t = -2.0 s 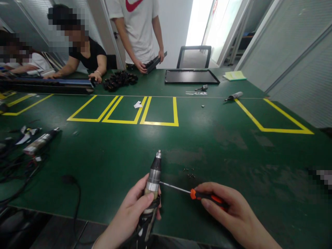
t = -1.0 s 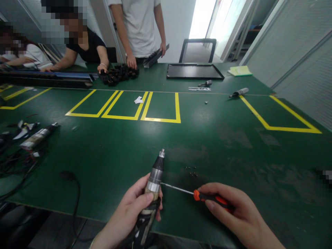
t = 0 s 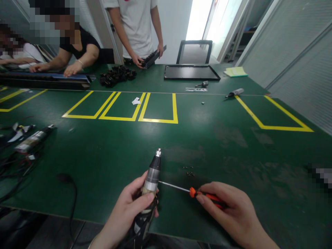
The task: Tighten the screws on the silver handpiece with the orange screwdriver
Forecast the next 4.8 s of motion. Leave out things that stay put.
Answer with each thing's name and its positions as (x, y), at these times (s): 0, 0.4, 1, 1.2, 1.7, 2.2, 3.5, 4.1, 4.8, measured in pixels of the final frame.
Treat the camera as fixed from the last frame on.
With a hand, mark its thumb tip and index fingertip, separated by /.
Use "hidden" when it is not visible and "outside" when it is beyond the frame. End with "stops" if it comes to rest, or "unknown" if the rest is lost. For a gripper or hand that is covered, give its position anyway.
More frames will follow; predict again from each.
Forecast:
right hand: (197, 193)/(197, 195) (195, 192)/(195, 195) (194, 197)/(198, 197) (194, 196)/(196, 195) (196, 197)/(198, 197) (198, 194)/(194, 199) (196, 197)/(196, 196) (199, 196)/(196, 197) (194, 193)/(197, 204)

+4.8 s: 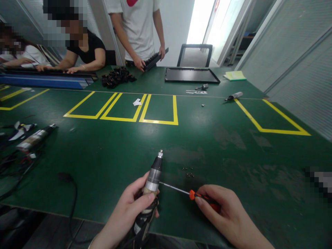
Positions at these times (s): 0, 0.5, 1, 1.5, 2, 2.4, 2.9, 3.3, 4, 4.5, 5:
right hand: (194, 194)/(196, 205) (196, 198)/(196, 197) (199, 191)/(197, 197) (201, 194)/(196, 186) (199, 198)/(195, 191) (199, 192)/(194, 191) (201, 194)/(199, 194) (200, 197)/(198, 193) (197, 199)/(191, 183) (200, 192)/(195, 179) (201, 193)/(204, 191)

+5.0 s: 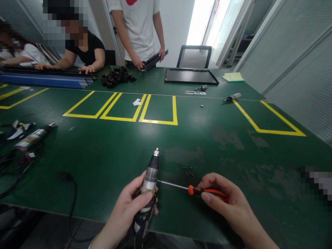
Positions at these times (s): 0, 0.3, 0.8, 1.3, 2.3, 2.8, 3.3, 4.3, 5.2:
right hand: (200, 191)/(202, 189) (200, 198)/(200, 188) (206, 179)/(196, 187) (197, 189)/(200, 188) (200, 187)/(202, 183) (199, 192)/(200, 183) (198, 185)/(197, 188) (195, 185)/(194, 191) (195, 185)/(188, 184)

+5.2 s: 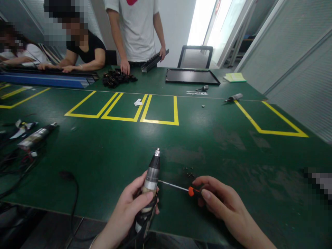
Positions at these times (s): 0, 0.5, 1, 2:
right hand: (199, 187)/(192, 186) (201, 190)/(198, 181) (198, 196)/(192, 180) (197, 191)/(193, 180)

